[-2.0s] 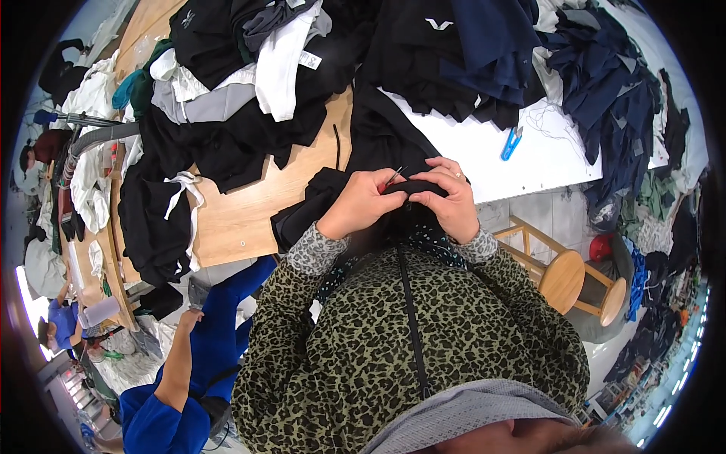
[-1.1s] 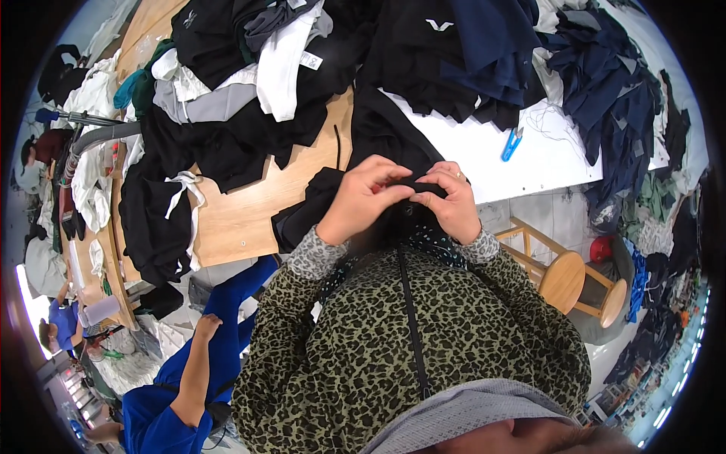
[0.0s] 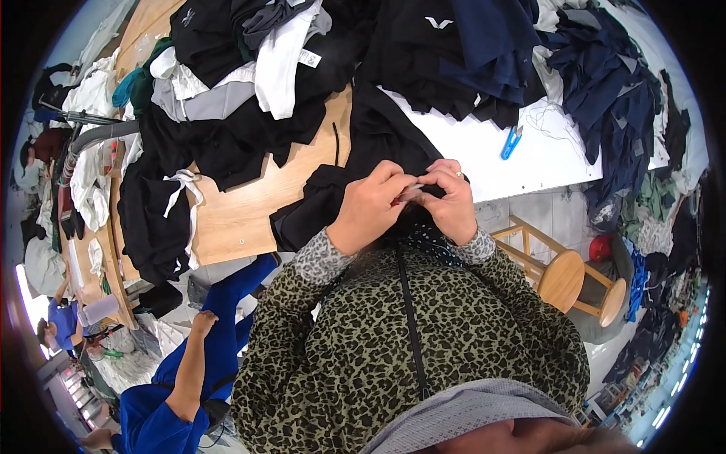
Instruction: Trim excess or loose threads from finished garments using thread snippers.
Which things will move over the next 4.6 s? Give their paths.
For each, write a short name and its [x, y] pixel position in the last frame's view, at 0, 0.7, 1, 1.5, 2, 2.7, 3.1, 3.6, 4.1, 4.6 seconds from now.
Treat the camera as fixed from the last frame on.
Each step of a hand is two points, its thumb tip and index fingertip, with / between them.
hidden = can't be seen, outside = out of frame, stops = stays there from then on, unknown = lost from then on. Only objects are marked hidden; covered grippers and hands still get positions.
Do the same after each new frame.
red thread snippers: [402, 196] [382, 157] [387, 153] [402, 159] [400, 187] [385, 185] [378, 188] [385, 193] [378, 177] [387, 181]
left hand: [412, 192]/[405, 183] [405, 159]/[401, 168] [406, 156]/[401, 162] [414, 170]/[407, 154] [405, 198]/[395, 179] [410, 206]/[403, 178] [405, 198]/[394, 168] [402, 200]/[402, 187] [396, 183]/[392, 181] [398, 191]/[396, 175]
right hand: [414, 195]/[420, 181] [408, 199]/[415, 183] [408, 197]/[412, 181] [426, 173]/[423, 171] [421, 174]/[420, 172] [422, 172]/[421, 168] [404, 209]/[408, 170] [413, 202]/[417, 192] [409, 207]/[415, 200] [410, 205]/[418, 193]

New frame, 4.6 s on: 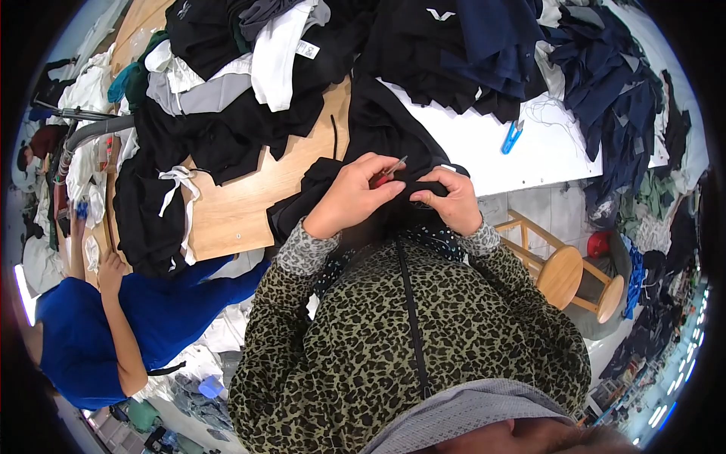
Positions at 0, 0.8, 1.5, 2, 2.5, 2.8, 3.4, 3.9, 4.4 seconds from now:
red thread snippers: [389, 174] [401, 193] [398, 192] [369, 189] [399, 154] [376, 179] [377, 184] [377, 186] [368, 165]
left hand: [400, 184]/[398, 168] [410, 206]/[397, 184] [402, 206]/[392, 179] [401, 192]/[391, 168] [408, 164]/[400, 161] [402, 183]/[402, 167] [405, 202]/[403, 170] [400, 200]/[400, 184] [387, 184]/[378, 158]
right hand: [411, 199]/[420, 186] [416, 191]/[424, 177] [416, 193]/[423, 181] [411, 197]/[417, 182] [411, 204]/[415, 186] [414, 199]/[422, 181] [430, 187]/[432, 156] [414, 206]/[415, 178] [411, 187]/[423, 179]

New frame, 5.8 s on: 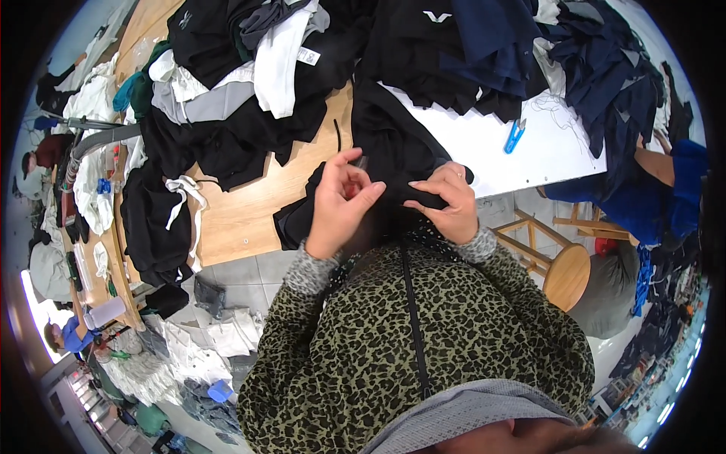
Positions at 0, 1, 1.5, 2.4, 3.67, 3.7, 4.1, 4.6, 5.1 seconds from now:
black garment: [388, 186] [395, 189] [388, 191] [386, 175] [380, 186] [382, 187] [382, 183] [367, 186] [380, 191]
red thread snippers: [356, 177] [365, 196] [359, 187] [375, 206] [329, 233] [326, 233] [302, 233] [292, 192] [276, 195]
left hand: [381, 186]/[361, 155] [382, 211]/[379, 182] [384, 190]/[387, 183] [369, 196]/[362, 197] [327, 213]/[322, 214] [324, 214]/[318, 214] [303, 212]/[297, 216] [309, 187]/[308, 173] [295, 191]/[296, 193]
right hand: [410, 206]/[416, 185] [443, 196]/[454, 148] [430, 195]/[428, 176] [458, 154]/[465, 146] [482, 151]/[490, 153] [481, 152]/[489, 155] [464, 157]/[479, 158] [439, 171]/[451, 159] [493, 114]/[464, 151]

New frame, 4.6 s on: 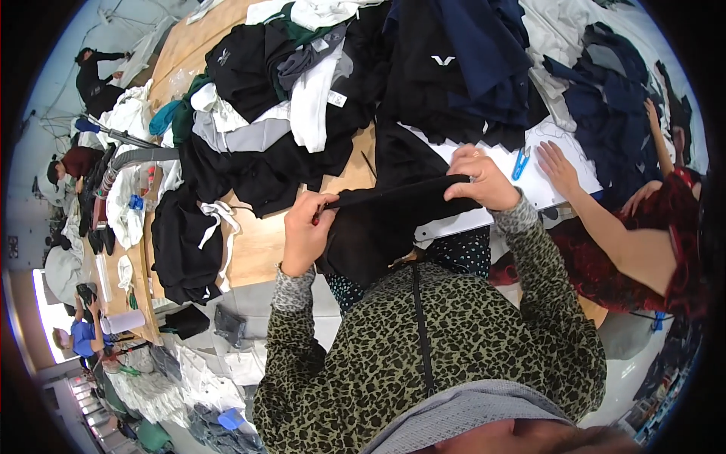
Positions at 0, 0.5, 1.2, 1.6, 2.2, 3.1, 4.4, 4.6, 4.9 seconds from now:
black garment: [383, 211] [395, 215] [389, 221] [392, 222] [385, 217] [366, 208] [407, 227] [416, 223] [409, 225]
red thread snippers: [316, 215] [303, 217] [296, 221] [298, 223] [351, 195] [233, 205] [403, 207] [391, 215] [387, 217]
left hand: [332, 211]/[332, 198] [320, 215]/[320, 217] [318, 215]/[319, 216] [322, 215]/[323, 217] [376, 191]/[383, 170] [254, 188]/[254, 173] [416, 216]/[425, 182] [419, 229]/[425, 189] [420, 236]/[419, 205]
right hand: [447, 196]/[457, 185] [492, 142]/[470, 179] [474, 137]/[454, 178] [473, 142]/[456, 182] [392, 217]/[399, 197] [442, 129]/[430, 155] [433, 204]/[430, 199] [434, 227]/[431, 194] [441, 224]/[432, 206]

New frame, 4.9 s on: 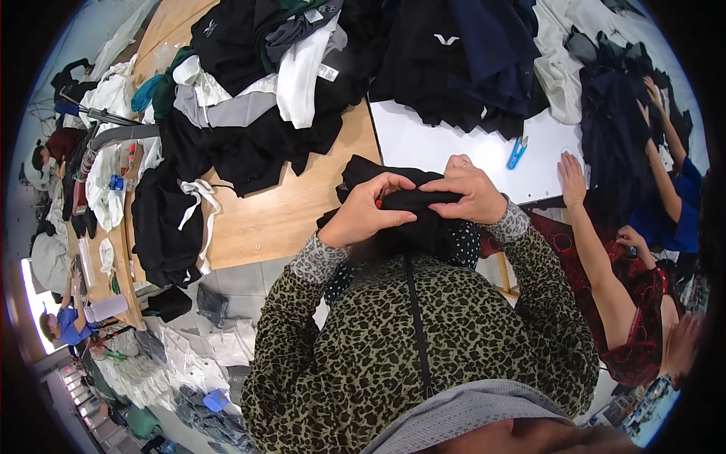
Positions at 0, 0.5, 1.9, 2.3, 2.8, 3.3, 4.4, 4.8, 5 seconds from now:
red thread snippers: [380, 200] [384, 204] [393, 214] [387, 202] [397, 197] [392, 202] [393, 215] [398, 190] [395, 192]
left hand: [415, 221]/[415, 188] [412, 210]/[405, 199] [422, 234]/[409, 214] [413, 222]/[416, 207] [412, 223]/[412, 208] [381, 199]/[388, 193] [394, 211]/[389, 206] [405, 188]/[407, 175] [404, 185]/[404, 181]
right hand: [436, 209]/[428, 190] [425, 210]/[419, 190] [436, 225]/[430, 219] [436, 225]/[435, 212] [443, 217]/[432, 187] [445, 187]/[444, 177] [433, 197]/[428, 183] [438, 190]/[427, 182] [437, 190]/[426, 182]

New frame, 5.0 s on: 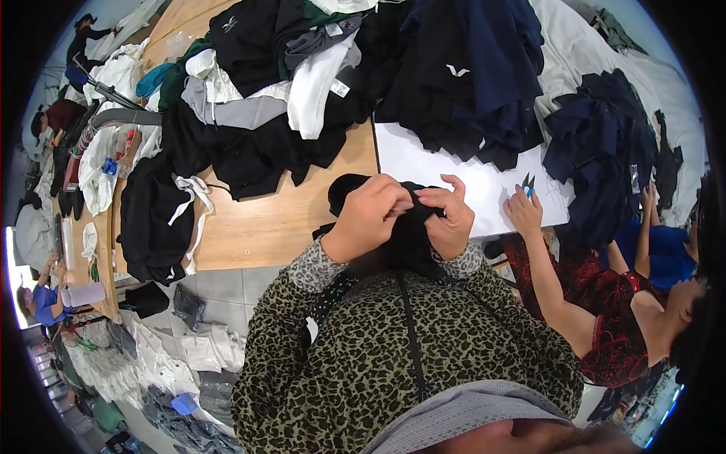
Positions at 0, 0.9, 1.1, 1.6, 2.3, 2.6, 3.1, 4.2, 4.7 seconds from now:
red thread snippers: [397, 209] [375, 188] [369, 187] [381, 190] [362, 180] [394, 175] [387, 180] [382, 180] [374, 192]
left hand: [406, 203]/[406, 199] [396, 182]/[398, 188] [384, 195]/[376, 169] [385, 201]/[374, 182] [381, 186]/[374, 169] [404, 188]/[402, 182] [390, 193]/[385, 168] [406, 198]/[392, 172] [375, 192]/[379, 180]
right hand: [433, 211]/[425, 202] [425, 206]/[417, 194] [425, 198]/[419, 186] [417, 193]/[409, 186] [418, 195]/[413, 183] [413, 197]/[411, 190] [415, 186]/[416, 179] [421, 189]/[420, 181] [400, 204]/[404, 190]

